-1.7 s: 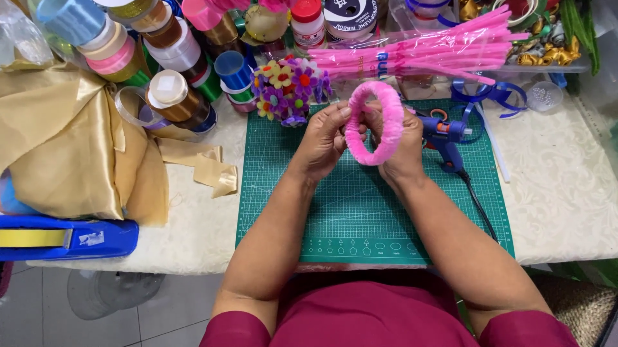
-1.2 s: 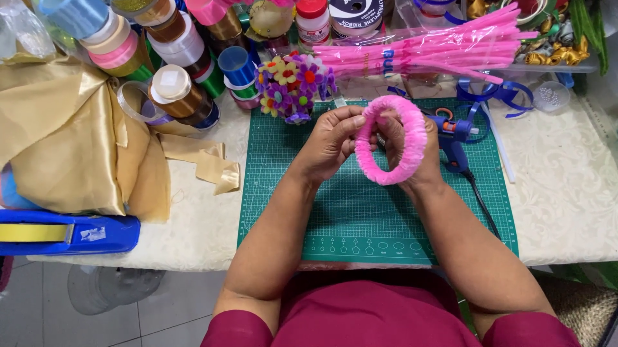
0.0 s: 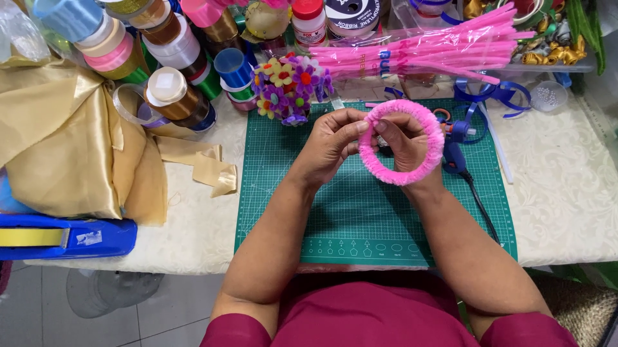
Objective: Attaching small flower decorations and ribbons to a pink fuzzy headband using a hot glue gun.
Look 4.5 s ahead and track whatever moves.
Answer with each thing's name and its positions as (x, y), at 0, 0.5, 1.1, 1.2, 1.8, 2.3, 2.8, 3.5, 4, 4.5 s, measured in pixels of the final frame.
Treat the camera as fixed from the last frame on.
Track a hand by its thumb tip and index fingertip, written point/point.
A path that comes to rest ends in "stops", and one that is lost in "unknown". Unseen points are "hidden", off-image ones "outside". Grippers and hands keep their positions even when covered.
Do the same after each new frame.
pink fuzzy headband ring: (401, 143) (403, 143) (407, 144) (408, 145) (409, 141) (406, 138) (403, 138) (398, 136) (391, 139) (384, 138)
left hand: (370, 124)/(376, 118) (371, 125)/(375, 119) (373, 128)/(376, 123) (374, 129)/(376, 124) (374, 128)/(376, 122) (370, 126)/(372, 124) (369, 126)/(373, 125) (366, 128)/(367, 131) stops
right hand: (374, 122)/(376, 120) (377, 124)/(380, 122) (374, 124)/(380, 122) (376, 125)/(382, 123) (378, 118)/(389, 114) (374, 120)/(385, 114) (372, 120)/(379, 120) (365, 127)/(370, 131) stops

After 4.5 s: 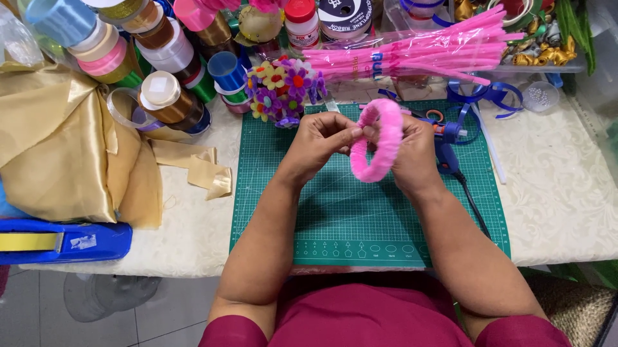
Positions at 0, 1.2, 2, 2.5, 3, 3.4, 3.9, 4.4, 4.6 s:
pink fuzzy headband ring: (377, 140) (390, 134) (359, 83) (346, 95) (342, 120) (345, 118) (344, 122) stops
left hand: (362, 131)/(361, 132) (359, 131)/(365, 127) (362, 126)/(354, 115) (367, 135)/(359, 127) (375, 140)/(369, 141) (374, 144)/(366, 148) (373, 146)/(365, 150) stops
right hand: (357, 128)/(364, 133) (364, 134)/(360, 140) (371, 122)/(382, 116) (373, 125)/(366, 125) (376, 129)/(369, 127) (376, 134)/(365, 132) (374, 136)/(364, 138) (374, 140)/(365, 142) (373, 139)/(366, 144)

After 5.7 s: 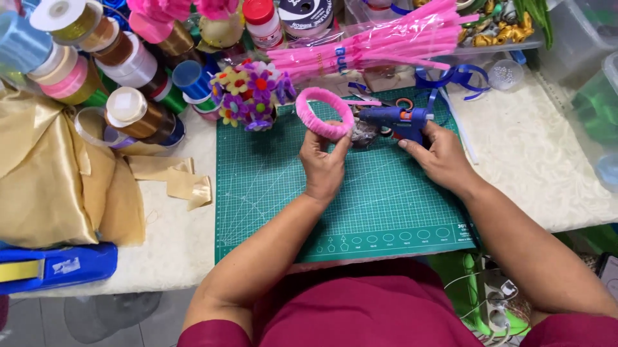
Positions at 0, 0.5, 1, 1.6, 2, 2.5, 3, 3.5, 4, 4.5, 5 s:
pink fuzzy headband ring: (324, 113) (362, 115) (444, 105) (487, 107) (427, 126) (364, 116) (334, 105) (324, 94) stops
blue hot glue gun: (402, 120) (524, 124) (557, 117) (572, 133) (538, 133) (533, 123) (523, 127) stops
small foil-lined drip dish: (363, 133) (390, 129) (464, 135) (472, 114) stops
left hand: (349, 133)/(338, 126) (384, 142)/(375, 132) (466, 135)/(455, 123) (504, 132)/(496, 124) (444, 157)/(438, 151) (361, 150)/(350, 141) (341, 142)/(327, 134) (335, 131)/(321, 115) (329, 127)/(321, 118) (328, 122)/(320, 112) (328, 122)/(319, 113)
right hand: (401, 144)/(404, 122) (504, 149)/(501, 138) (533, 141)/(536, 128) (551, 156)/(552, 151) (524, 151)/(527, 143) (522, 148)/(536, 130) (406, 139)/(404, 134) (339, 115)/(337, 113) (333, 118)/(334, 117) stops

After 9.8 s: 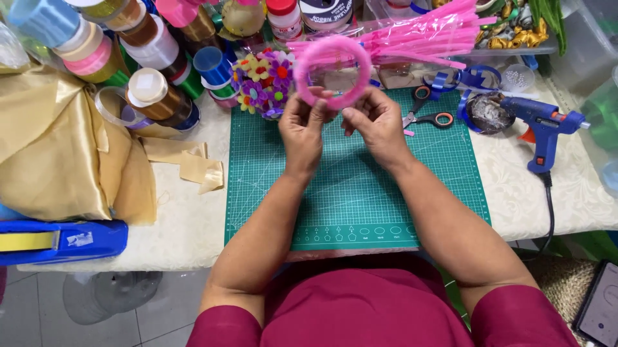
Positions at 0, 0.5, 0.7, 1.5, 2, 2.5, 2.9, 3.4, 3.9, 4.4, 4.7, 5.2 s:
pink fuzzy headband ring: (332, 72) (222, 57) (226, 57) (229, 57) (275, 54) (301, 58) (305, 62) (302, 63) (312, 68) (319, 72) (319, 73) (329, 76)
purple flower with orange stem: hidden (281, 72) (277, 65) (288, 47) (309, 134) (305, 145) (308, 141) (309, 142) (316, 133) (319, 133) (318, 134) (314, 140)
left hand: (323, 99)/(321, 89) (238, 91)/(233, 83) (240, 91)/(235, 84) (239, 89)/(237, 83) (280, 86)/(278, 81) (293, 90)/(300, 84) (299, 92)/(301, 85) (302, 95)/(301, 90) (308, 99)/(305, 90) (315, 104)/(311, 99) (317, 104)/(307, 88) (311, 103)/(314, 94)
right hand: (343, 111)/(345, 97) (286, 92)/(291, 50) (277, 80)/(278, 50) (286, 44)/(291, 40) (307, 172)/(313, 171) (305, 180)/(309, 176) (305, 179)/(307, 170) (302, 178)/(305, 167) (307, 170)/(309, 161) (310, 164)/(311, 158) (309, 169)/(310, 163) (306, 177)/(309, 168)

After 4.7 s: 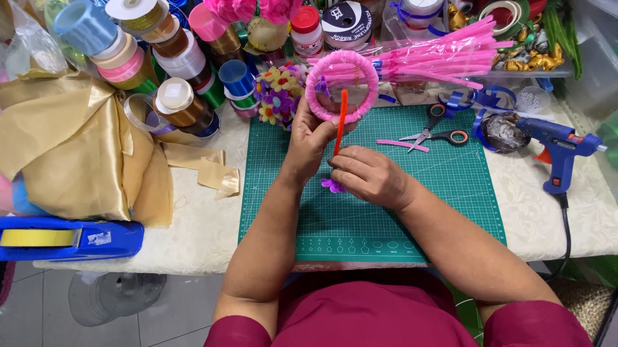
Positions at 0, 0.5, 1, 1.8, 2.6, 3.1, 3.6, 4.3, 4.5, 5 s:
pink fuzzy headband ring: (342, 87) (350, 90) (338, 86) (315, 77) (318, 80) (350, 91) (360, 102) (359, 120) (350, 135) (350, 137)
purple flower with orange stem: (338, 145) (334, 151) (332, 154) (331, 155) (334, 149) (354, 164) (364, 168) (364, 179) stops
left hand: (338, 116)/(330, 101) (332, 115)/(335, 106) (323, 111)/(323, 104) (315, 113)/(303, 100) (330, 111)/(308, 99) (355, 124)/(336, 114) (361, 127)/(348, 117) (360, 125)/(348, 118) (358, 124)/(347, 119) (354, 123)/(347, 118)
right hand: (328, 179)/(329, 173) (325, 186)/(328, 178) (323, 187)/(325, 180) (323, 185)/(327, 182) (348, 146)/(347, 148) (349, 137)/(351, 135) (358, 138)/(358, 138) (360, 139)/(358, 137) (356, 137)/(354, 135) (353, 138)/(353, 133)

